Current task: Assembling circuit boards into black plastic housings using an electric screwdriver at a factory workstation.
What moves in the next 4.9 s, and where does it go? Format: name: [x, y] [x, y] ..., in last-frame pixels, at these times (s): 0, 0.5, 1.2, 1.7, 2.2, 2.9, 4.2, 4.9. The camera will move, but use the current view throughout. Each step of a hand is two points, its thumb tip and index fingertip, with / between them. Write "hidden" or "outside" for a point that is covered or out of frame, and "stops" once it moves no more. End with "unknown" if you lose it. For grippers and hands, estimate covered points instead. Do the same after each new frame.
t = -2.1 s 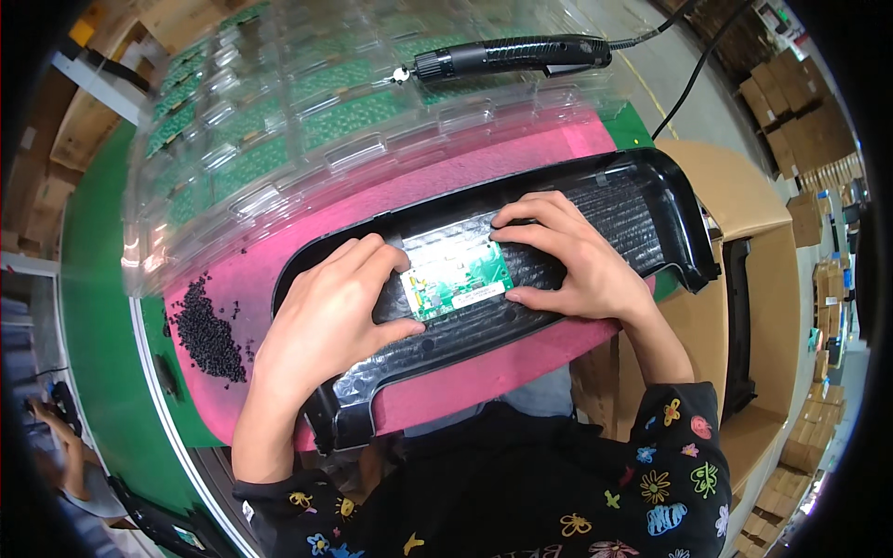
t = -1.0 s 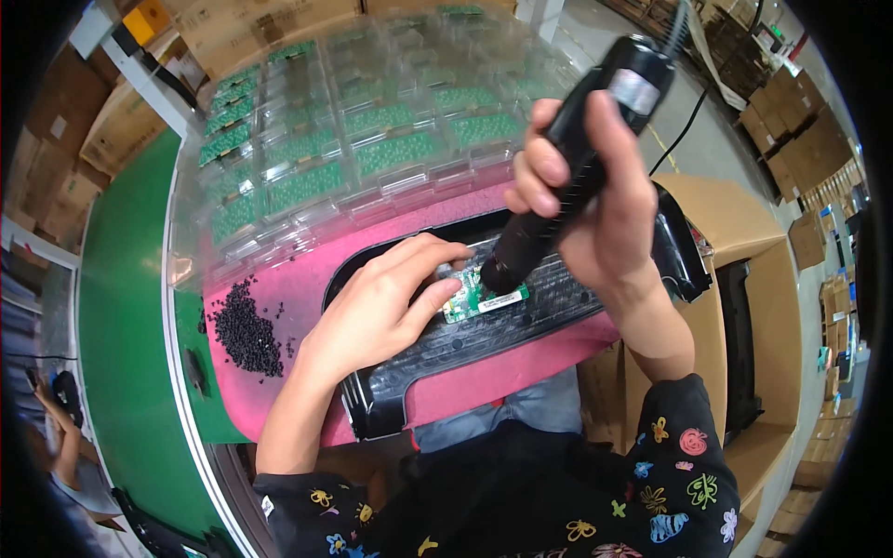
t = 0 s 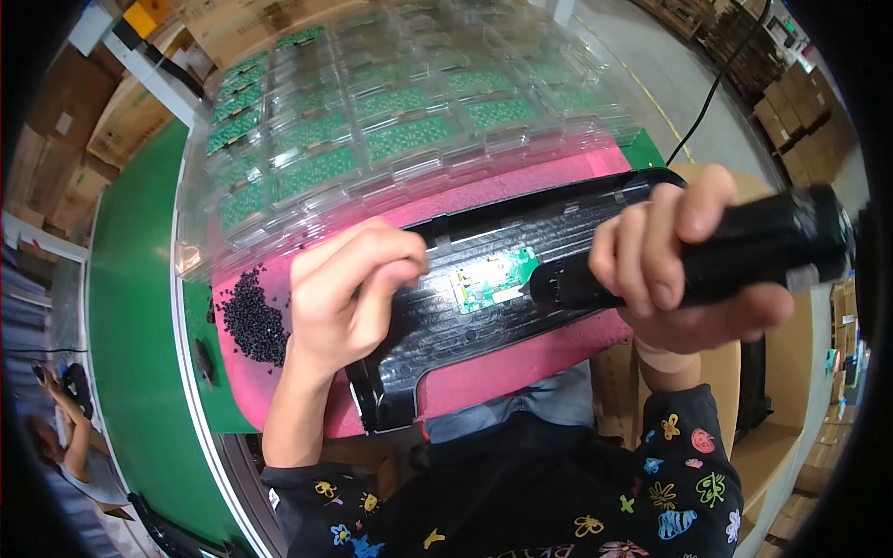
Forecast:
black electric screwdriver: [691, 258] [677, 319] [669, 324] [673, 324] [672, 279] [614, 165] [588, 265] [526, 204]
black plastic housing: [516, 279] [516, 279] [516, 279] [516, 279] [516, 279] [507, 286] [488, 287] [492, 294]
green circuit board: [497, 280] [497, 280] [497, 280] [497, 280] [497, 280] [496, 277] [478, 283] [478, 283]
left hand: [421, 268]/[426, 265] [487, 308]/[483, 290] [481, 307]/[483, 293] [488, 310]/[488, 292] [476, 294]/[475, 283] [457, 302]/[462, 289] [466, 289]/[466, 276] [423, 261]/[408, 269]
right hand: [800, 319]/[695, 219] [793, 426]/[774, 304] [781, 433]/[767, 326] [783, 424]/[767, 332] [799, 378]/[749, 260] [616, 169]/[555, 156] [748, 351]/[699, 241] [550, 219]/[477, 193]

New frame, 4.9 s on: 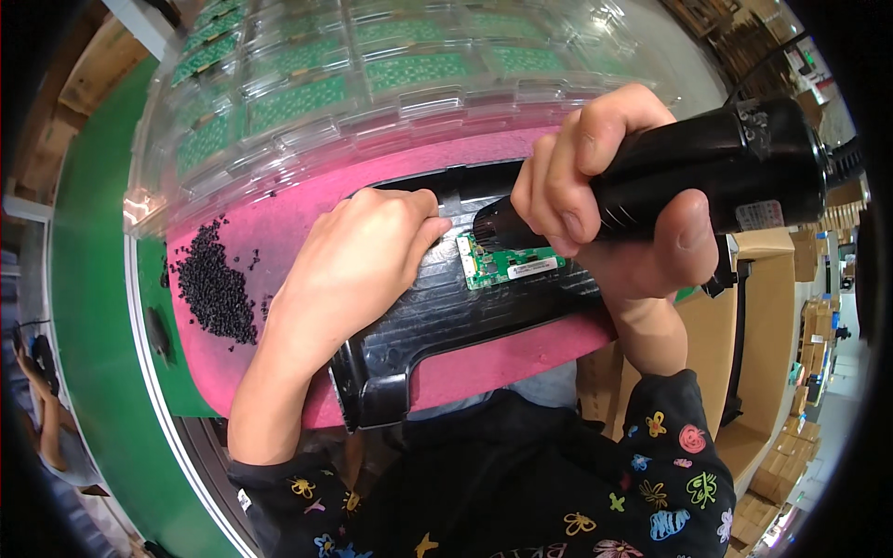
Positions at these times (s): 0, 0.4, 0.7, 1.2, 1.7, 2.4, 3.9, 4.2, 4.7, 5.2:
black electric screwdriver: [656, 179] [651, 163] [650, 159] [651, 162] [646, 141] [607, 107] [713, 208] [726, 262] [684, 234] [667, 247]
black plastic housing: [509, 268] [510, 268] [511, 267] [509, 267] [511, 267] [513, 264] [534, 259] [532, 259] [512, 268] [511, 268]
green circuit board: [511, 258] [511, 258] [511, 258] [511, 258] [511, 258] [511, 258] [511, 258] [541, 253] [502, 252] [502, 252]
left hand: [430, 219]/[409, 228] [421, 235]/[424, 224] [428, 236]/[429, 223] [429, 240]/[432, 225] [426, 239]/[427, 226] [427, 234]/[429, 223] [481, 233]/[471, 227] [491, 267]/[481, 247] [461, 224]/[457, 203] [458, 221]/[457, 201]
right hand: [707, 213]/[556, 144] [718, 178]/[574, 129] [725, 172]/[582, 123] [730, 176]/[586, 122] [657, 169]/[531, 126] [583, 152]/[493, 122] [726, 230]/[656, 173] [820, 305]/[749, 204] [773, 335]/[649, 203] [711, 315]/[602, 223]

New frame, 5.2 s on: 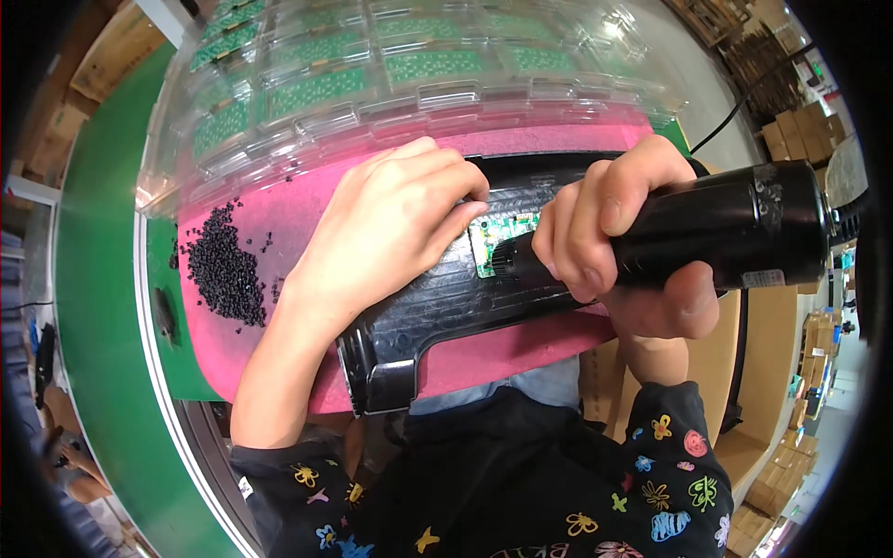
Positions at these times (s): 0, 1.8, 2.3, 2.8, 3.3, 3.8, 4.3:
black electric screwdriver: [670, 234] [560, 28] stops
black plastic housing: [519, 257] hidden hidden hidden [75, 331] stops
black plastic housing: hidden [666, 361] [659, 354] [754, 361] [680, 254] [572, 235] [542, 241]
right hand: [712, 279]/[608, 204] [692, 329]/[718, 327] [669, 336]/[674, 341] [785, 344]/[776, 346] [744, 286]/[728, 278] outside outside

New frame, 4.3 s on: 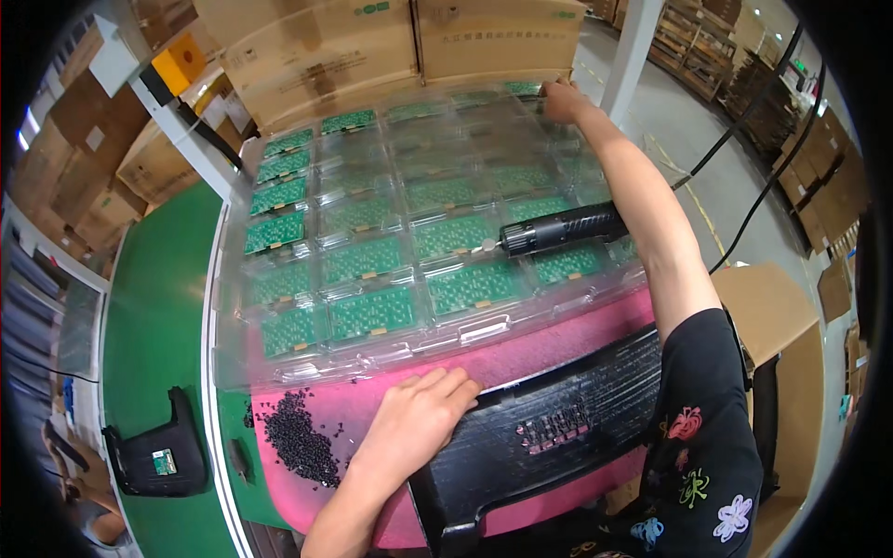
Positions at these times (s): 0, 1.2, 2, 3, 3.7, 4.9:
black electric screwdriver: [572, 226] [572, 226] [572, 226] [572, 226] [572, 226] [680, 252]
black plastic housing: [558, 425] [555, 423] [580, 457] [570, 432] [556, 430] [555, 430]
green circuit board: [526, 89] [519, 59] [534, 385] [546, 421] stops
left hand: [470, 407]/[467, 396] [470, 403]/[467, 392] [502, 398]/[509, 343] [510, 457]/[510, 413] [523, 455]/[514, 409] [351, 424]/[351, 411]
right hand: [552, 109]/[541, 92] [532, 82]/[525, 62] [571, 396]/[561, 368] [588, 430]/[580, 390] [593, 426]/[586, 376] [658, 262]/[702, 168]

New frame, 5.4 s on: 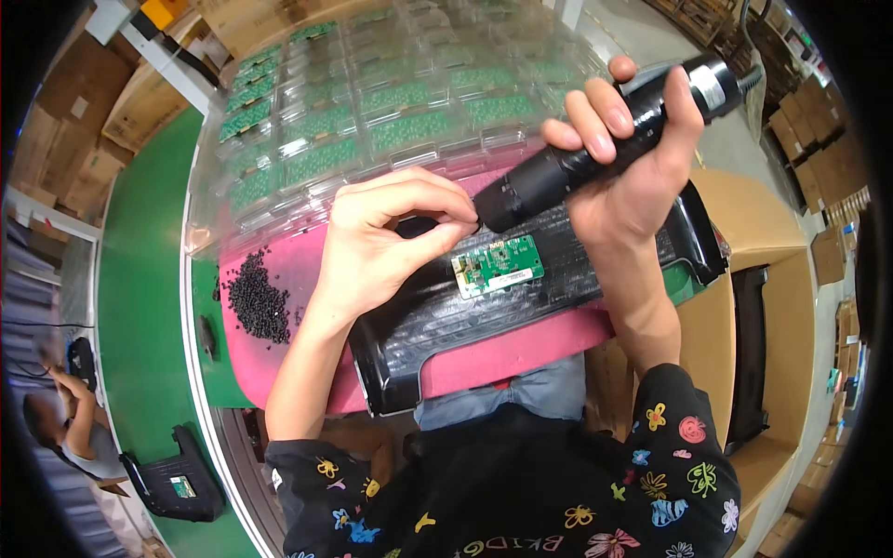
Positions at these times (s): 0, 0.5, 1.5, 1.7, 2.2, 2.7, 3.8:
black electric screwdriver: [611, 139] [581, 173] [591, 226] [594, 227] [603, 218] [635, 186] [613, 156]
black plastic housing: [523, 276] [523, 276] [523, 276] [523, 276] [523, 276] [523, 276] [502, 268]
left hand: [457, 229]/[466, 212] [448, 239]/[452, 226] [460, 276]/[458, 240] [461, 273]/[462, 240] [460, 271]/[463, 250] [445, 257]/[446, 231] [429, 288]/[464, 269]
right hand: [687, 73]/[624, 69] [633, 134]/[546, 146] [694, 284]/[596, 194] [682, 300]/[587, 196] [700, 283]/[599, 185] [695, 208]/[614, 146] [604, 155]/[567, 148]

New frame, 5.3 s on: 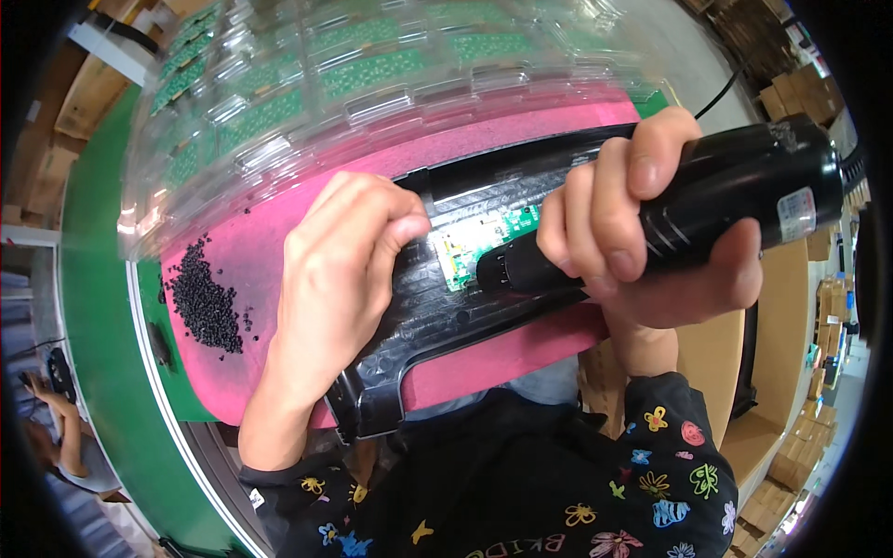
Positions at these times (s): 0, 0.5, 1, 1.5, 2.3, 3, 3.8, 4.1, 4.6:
black electric screwdriver: [670, 206] [592, 280] [517, 228] [618, 207] [641, 173] [536, 100] [679, 213] [709, 190] [712, 201]
black plastic housing: [502, 255] [430, 297] [390, 334] [390, 334] [484, 273] [489, 271] [500, 257] stops
left hand: [422, 225]/[413, 218] [432, 226]/[413, 219] [425, 257]/[404, 249] [448, 282]/[431, 262] [403, 202]/[400, 194] [415, 224]/[408, 212] [449, 260]/[446, 242] [441, 275]/[443, 226] [440, 278]/[447, 234]
right hand: [793, 245]/[657, 160] [649, 383]/[538, 213] [532, 451]/[434, 236] [810, 242]/[635, 121] [792, 201]/[599, 81] [485, 134]/[426, 119] [829, 264]/[730, 145] [790, 226]/[693, 160] [788, 234]/[691, 160]

